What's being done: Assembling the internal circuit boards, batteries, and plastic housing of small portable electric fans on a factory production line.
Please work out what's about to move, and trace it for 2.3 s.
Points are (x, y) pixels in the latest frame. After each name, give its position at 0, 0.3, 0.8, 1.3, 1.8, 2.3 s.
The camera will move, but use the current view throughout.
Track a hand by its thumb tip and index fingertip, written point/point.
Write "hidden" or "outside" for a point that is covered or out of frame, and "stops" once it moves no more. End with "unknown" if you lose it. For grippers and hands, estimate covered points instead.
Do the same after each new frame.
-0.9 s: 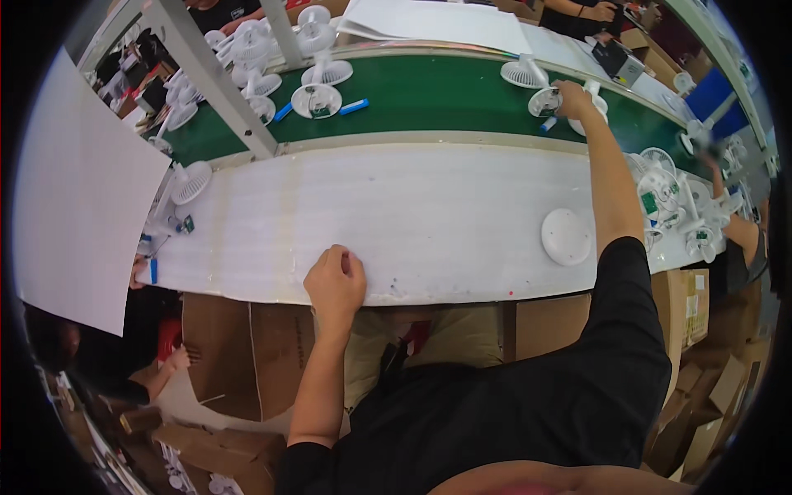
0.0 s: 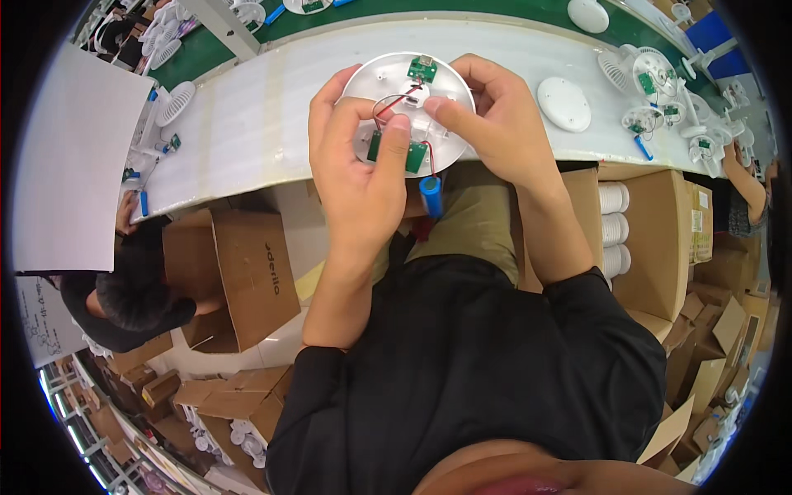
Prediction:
white fan with open round base and green circuit boards: (408, 114) (403, 129) (408, 131) (422, 114) (429, 111) (409, 102)
blue cylindrical battery: (431, 196) (446, 186) (440, 173) (450, 178) (433, 105) (392, 95)
left hand: (412, 124)/(385, 94) (374, 131)/(365, 122) (375, 139)/(375, 117) (392, 128)/(382, 111) (397, 134)/(391, 117) (395, 125)/(379, 110)
right hand: (435, 109)/(428, 87) (409, 119)/(401, 109) (409, 113)/(402, 96) (465, 192)/(457, 155) (464, 121)/(467, 96) (430, 103)/(432, 86)

